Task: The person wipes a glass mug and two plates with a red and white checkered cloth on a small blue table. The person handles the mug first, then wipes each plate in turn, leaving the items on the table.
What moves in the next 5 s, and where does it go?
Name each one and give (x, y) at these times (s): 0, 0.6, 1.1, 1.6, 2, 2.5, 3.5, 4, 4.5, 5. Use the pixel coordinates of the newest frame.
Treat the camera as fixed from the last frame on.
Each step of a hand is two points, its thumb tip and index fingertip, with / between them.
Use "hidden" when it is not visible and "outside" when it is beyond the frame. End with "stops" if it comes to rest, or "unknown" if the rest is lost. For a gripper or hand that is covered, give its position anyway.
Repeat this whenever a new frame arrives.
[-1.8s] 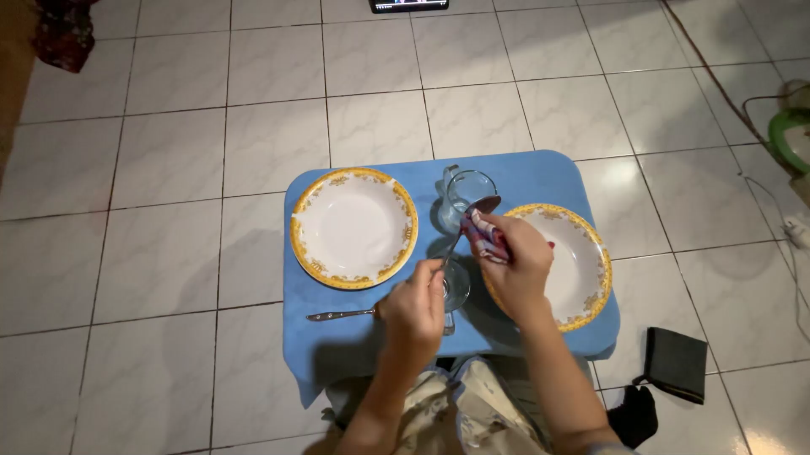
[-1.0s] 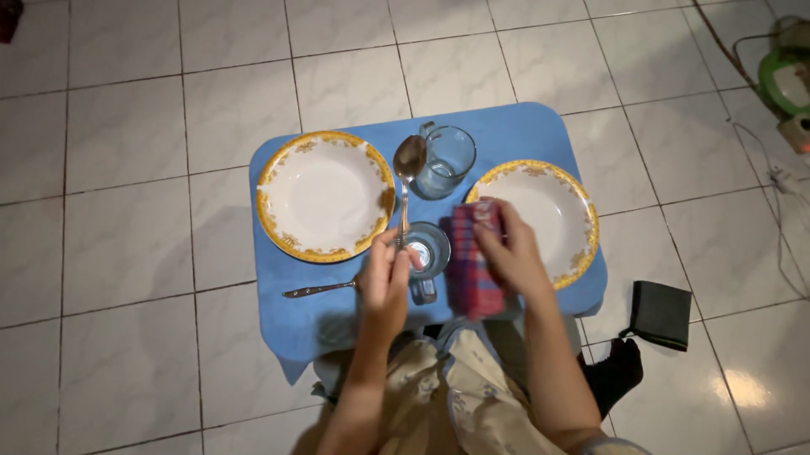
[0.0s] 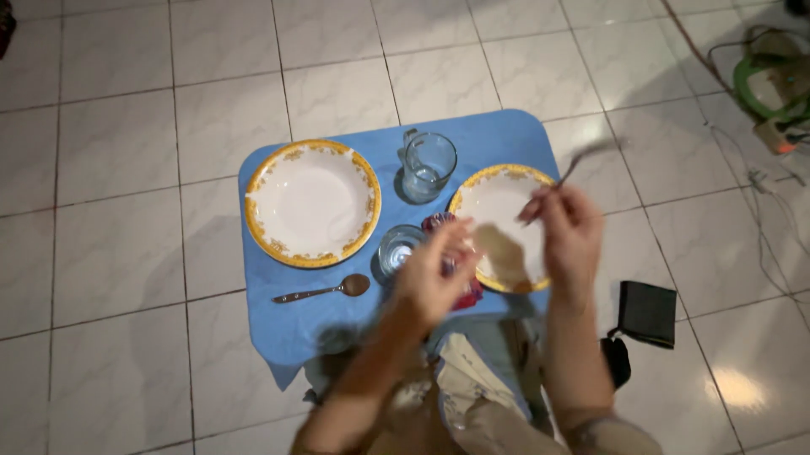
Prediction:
metal spoon: (572, 164) (498, 124) (474, 149) (479, 147) stops
left hand: (483, 261)/(472, 226) (440, 98)/(441, 91) (444, 141)/(447, 135) (440, 146)/(450, 142) (448, 146)/(455, 142) (437, 106)/(441, 104) (280, 289)/(247, 275) (387, 278)/(333, 242) (419, 268)/(357, 219) (418, 270)/(366, 222)
right hand: (544, 190)/(535, 194) (520, 130)/(520, 127) (491, 149)/(485, 146) (513, 146)/(499, 136) (520, 147)/(514, 138) (526, 144)/(519, 129) (433, 250)/(454, 210) (441, 245)/(456, 217) (449, 246)/(453, 222) (427, 243)/(439, 231)

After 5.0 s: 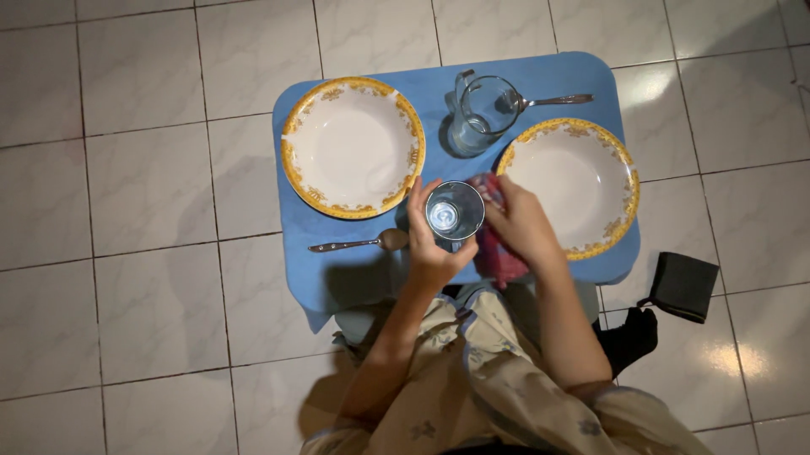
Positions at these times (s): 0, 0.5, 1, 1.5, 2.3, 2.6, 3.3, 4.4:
left hand: (468, 235)/(417, 180) (468, 237)/(421, 180) (465, 237)/(432, 182) (466, 234)/(434, 184) (468, 238)/(435, 184) (468, 237)/(433, 184) (467, 238)/(420, 182) (455, 213)/(447, 157)
right hand: (477, 205)/(490, 193) (485, 203)/(492, 182) (491, 208)/(494, 173) (484, 199)/(483, 174) (483, 203)/(480, 181) (486, 210)/(486, 187) (498, 208)/(499, 179) (505, 199)/(516, 180)

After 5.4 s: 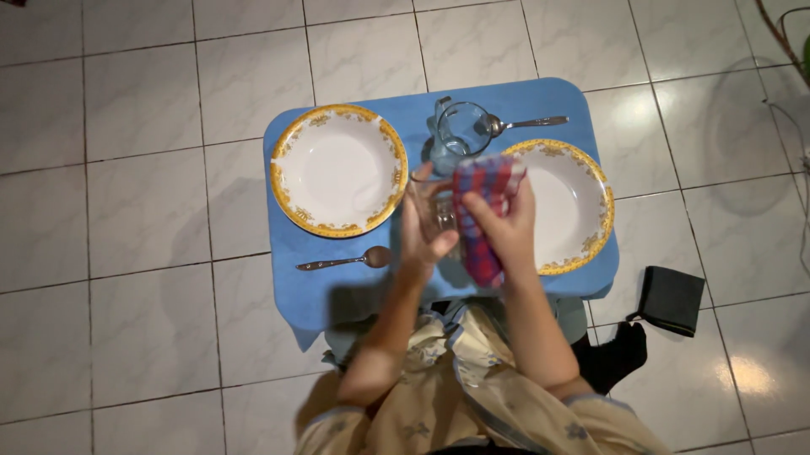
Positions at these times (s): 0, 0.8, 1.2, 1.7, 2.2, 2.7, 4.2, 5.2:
red checkered cloth: (481, 217) (488, 221) (501, 210) (503, 217) (498, 229) (473, 242) (469, 285) (469, 285)
clear glass mug: (435, 207) (441, 217) (449, 224) (450, 226) (447, 217) (451, 206) (454, 227) (445, 230)
left hand: (459, 240)/(425, 163) (421, 242)/(444, 163) (415, 246)/(460, 168) (422, 214)/(463, 171) (464, 269)/(426, 171) (490, 250)/(402, 181) (481, 239)/(500, 254) (469, 243)/(484, 271)
right hand: (460, 199)/(485, 179) (476, 199)/(490, 183) (496, 183)/(504, 170) (504, 186)/(513, 175) (503, 199)/(515, 188) (480, 202)/(483, 188) (511, 229)/(506, 244) (503, 254)/(510, 241)

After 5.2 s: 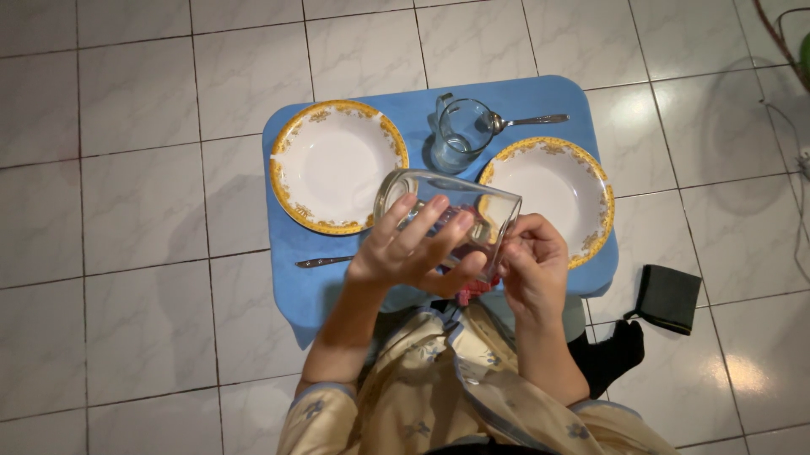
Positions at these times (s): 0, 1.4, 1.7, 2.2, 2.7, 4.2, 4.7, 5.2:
clear glass mug: (448, 221) (445, 207) (447, 203) (459, 210) (494, 196) (454, 203) (451, 199) (457, 196)
left hand: (471, 235)/(488, 262) (426, 229)/(440, 157) (429, 230)/(450, 154) (404, 219)/(441, 164) (432, 204)/(433, 170) (425, 180)/(440, 195) (399, 178)/(408, 197) (426, 215)/(404, 176)
right hand: (505, 247)/(511, 235) (475, 230)/(461, 169) (486, 215)/(470, 158) (470, 236)/(501, 154) (496, 206)/(548, 151) (493, 210)/(497, 181) (450, 248)/(468, 173) (428, 238)/(499, 171)

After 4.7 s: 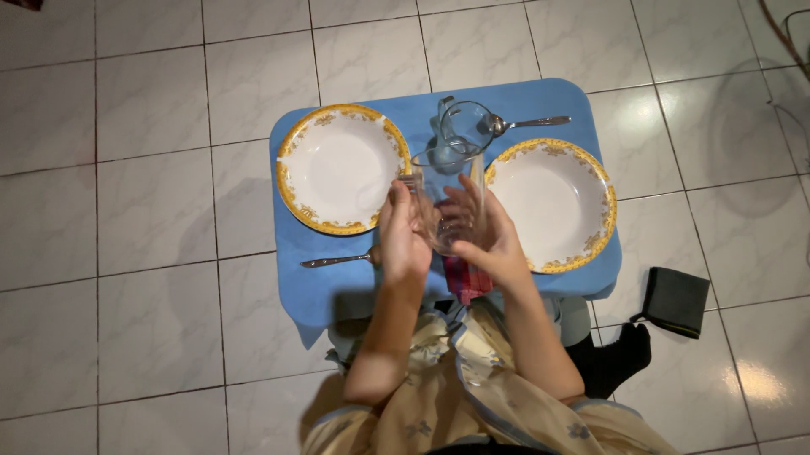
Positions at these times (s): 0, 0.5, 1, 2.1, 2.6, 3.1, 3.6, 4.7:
red checkered cloth: (467, 268) (467, 268) (467, 268) (469, 234) (478, 224) (485, 223) (483, 245) (460, 275)
clear glass mug: (449, 200) (454, 197) (399, 201) (405, 213) (431, 226) stops
left hand: (398, 180)/(407, 198) (424, 215)/(403, 178) (394, 211)/(380, 178) (375, 215)/(413, 177) (409, 228)/(446, 184) (426, 231)/(445, 189) (426, 222)/(437, 185) (432, 231)/(412, 199)
right hand: (448, 247)/(466, 174) (426, 237)/(494, 171) (464, 214)/(486, 173) (476, 220)/(496, 194) (481, 198)/(499, 179) (489, 197)/(504, 180) (476, 224)/(506, 206) (456, 277)/(470, 249)

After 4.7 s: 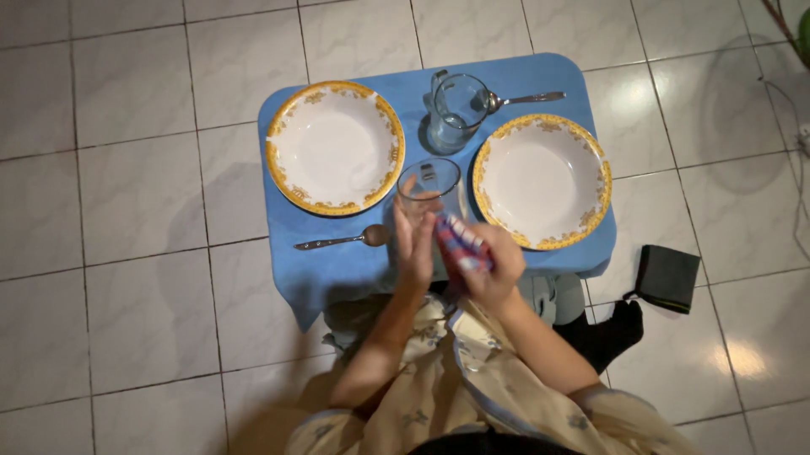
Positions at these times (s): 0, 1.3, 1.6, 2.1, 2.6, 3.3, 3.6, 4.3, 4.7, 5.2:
red checkered cloth: (463, 249) (517, 234) (500, 242) (482, 256) (492, 277) stops
clear glass mug: (432, 207) (416, 206) (421, 209) (433, 202) (445, 203) (444, 221) (439, 219) (448, 235) (433, 210) (430, 210)
left hand: (429, 213)/(408, 182) (400, 224)/(385, 176) (437, 234)/(397, 179) (457, 231)/(409, 173) (465, 227)/(388, 162) (466, 262)/(424, 171) (458, 249)/(425, 193) (421, 217)/(414, 212) (409, 238)/(405, 240) (427, 248)/(414, 251)
right hand: (454, 258)/(467, 231) (518, 213)/(528, 189) (489, 223)/(504, 195) (468, 228)/(476, 210) (448, 236)/(472, 191) (436, 248)/(459, 201) (436, 243)/(460, 205) (452, 275)/(442, 202) (426, 256)/(454, 187) (429, 248)/(446, 186)

